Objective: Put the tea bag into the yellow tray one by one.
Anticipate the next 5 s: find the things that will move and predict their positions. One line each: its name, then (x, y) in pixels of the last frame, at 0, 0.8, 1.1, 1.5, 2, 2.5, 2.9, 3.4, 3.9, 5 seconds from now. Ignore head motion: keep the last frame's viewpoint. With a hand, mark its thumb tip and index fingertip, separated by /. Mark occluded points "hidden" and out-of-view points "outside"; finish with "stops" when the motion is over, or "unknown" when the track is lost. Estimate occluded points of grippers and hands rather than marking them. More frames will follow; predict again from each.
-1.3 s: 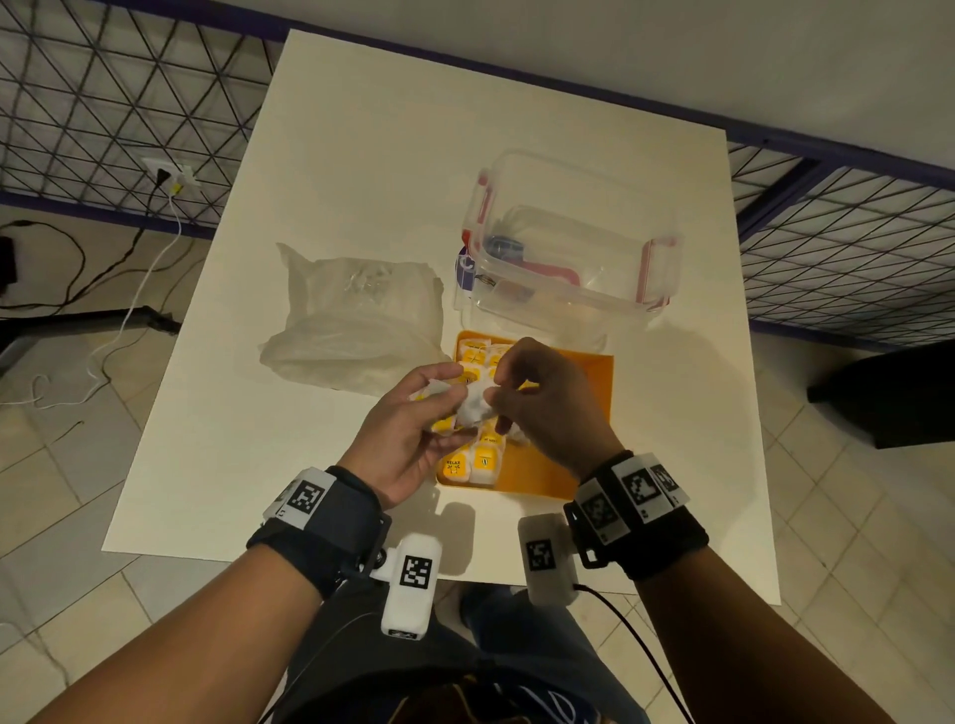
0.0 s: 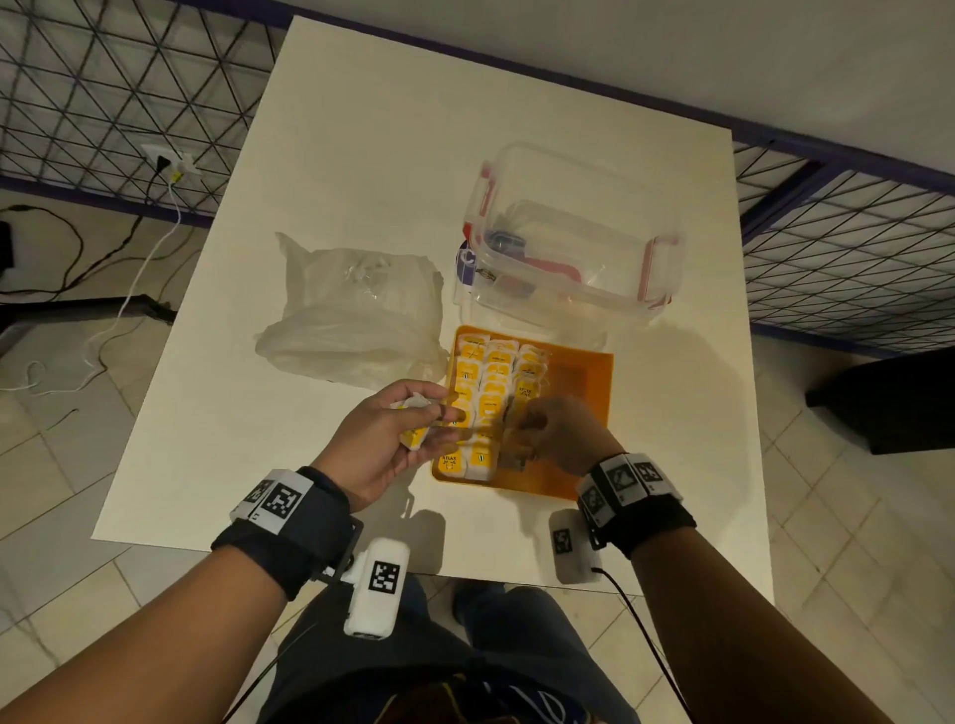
yellow and white tea bag: hidden (430, 398) (444, 395) (475, 398) (470, 392) (525, 444) (517, 454) (518, 431) (519, 441) (519, 441)
yellow and white tea bag: hidden hidden hidden (423, 395) (427, 402) (419, 411) (428, 411) (435, 420) (458, 404) (536, 405)
left hand: (437, 411)/(448, 394) (419, 371)/(444, 363) (433, 370)/(448, 358) (461, 399)/(462, 376) (466, 403)/(467, 389) (432, 416)/(441, 384) (441, 414)/(454, 400) (445, 422)/(443, 399) (466, 415)/(463, 402) (441, 413)/(448, 400)
right hand: (523, 435)/(513, 435) (444, 418)/(466, 431) (455, 402)/(465, 409) (490, 381)/(475, 380) (491, 379)/(492, 375) (527, 435)/(527, 434) (519, 444)/(507, 441) (522, 418)/(512, 415) (486, 396)/(485, 378) (540, 398)/(548, 402)

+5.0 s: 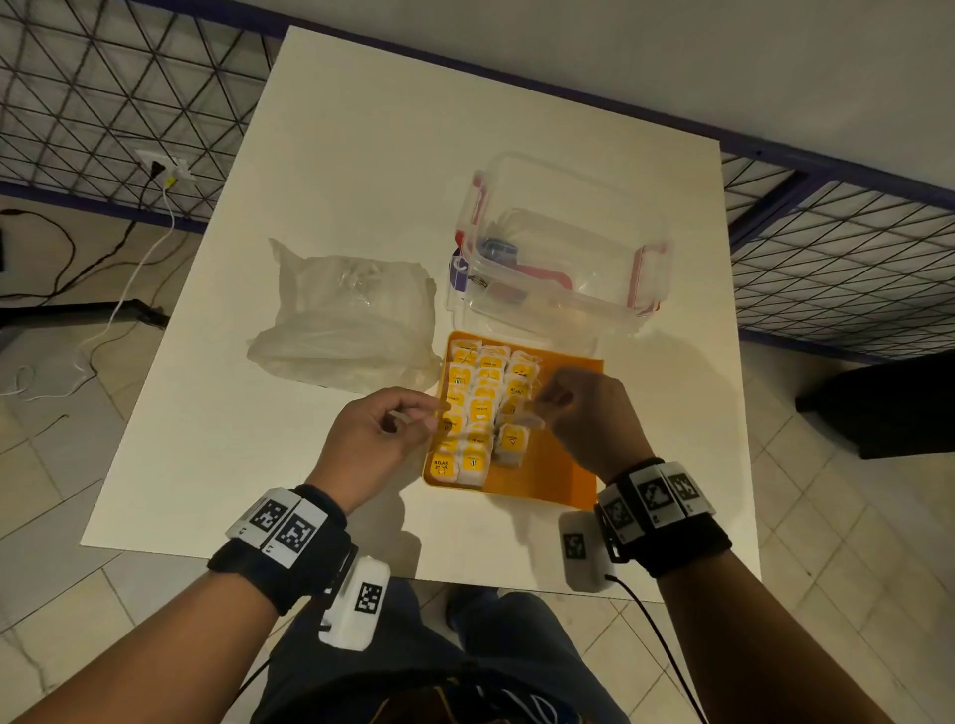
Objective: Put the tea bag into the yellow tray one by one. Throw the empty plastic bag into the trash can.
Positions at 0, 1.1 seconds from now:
left hand: (433, 419)/(440, 405) (261, 344)/(236, 313)
right hand: (531, 403)/(539, 408) (409, 392)/(428, 339)

